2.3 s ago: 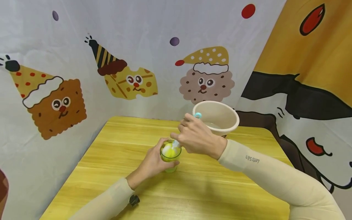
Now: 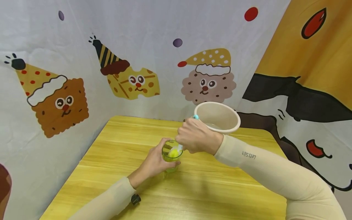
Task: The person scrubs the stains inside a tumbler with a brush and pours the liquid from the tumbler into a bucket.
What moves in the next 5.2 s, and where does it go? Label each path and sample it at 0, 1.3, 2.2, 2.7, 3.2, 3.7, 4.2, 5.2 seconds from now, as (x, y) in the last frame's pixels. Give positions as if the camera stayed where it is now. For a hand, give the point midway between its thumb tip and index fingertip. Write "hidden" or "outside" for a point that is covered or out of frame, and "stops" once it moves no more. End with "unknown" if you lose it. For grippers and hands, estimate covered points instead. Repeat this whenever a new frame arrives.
right hand: (187, 147) (185, 143) (187, 140) (187, 141) (188, 144) (189, 146) (186, 145) (174, 144)

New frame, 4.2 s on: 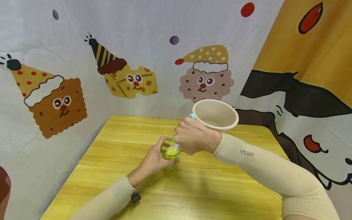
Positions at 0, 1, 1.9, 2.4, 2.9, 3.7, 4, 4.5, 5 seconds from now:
right hand: (184, 143) (172, 142) (175, 138) (181, 133) (183, 132) (183, 135) (184, 134) (181, 133) (178, 134)

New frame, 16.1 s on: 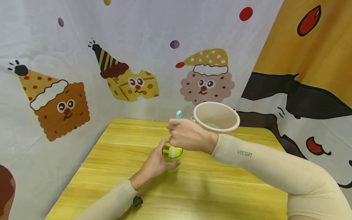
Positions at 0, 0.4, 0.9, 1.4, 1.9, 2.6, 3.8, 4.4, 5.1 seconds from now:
yellow sponge brush with blue handle: (175, 149) (178, 145) (178, 145) (178, 144) (175, 143) (177, 146) (175, 143) (180, 141) (191, 138)
right hand: (178, 137) (181, 142) (181, 143) (180, 141) (180, 135) (185, 139) (181, 135) (185, 139) (199, 137)

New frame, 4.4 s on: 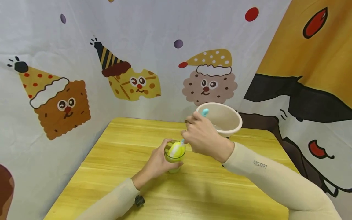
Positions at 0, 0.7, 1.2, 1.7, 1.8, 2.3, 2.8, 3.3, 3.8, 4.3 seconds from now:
yellow sponge brush with blue handle: (183, 142) (194, 139) (199, 141) (201, 146) (201, 147) (202, 149) (211, 150) (218, 155) (220, 163) (220, 165)
right hand: (188, 140) (202, 138) (206, 144) (209, 151) (209, 152) (209, 155) (218, 157) (226, 163) (228, 171) (227, 172)

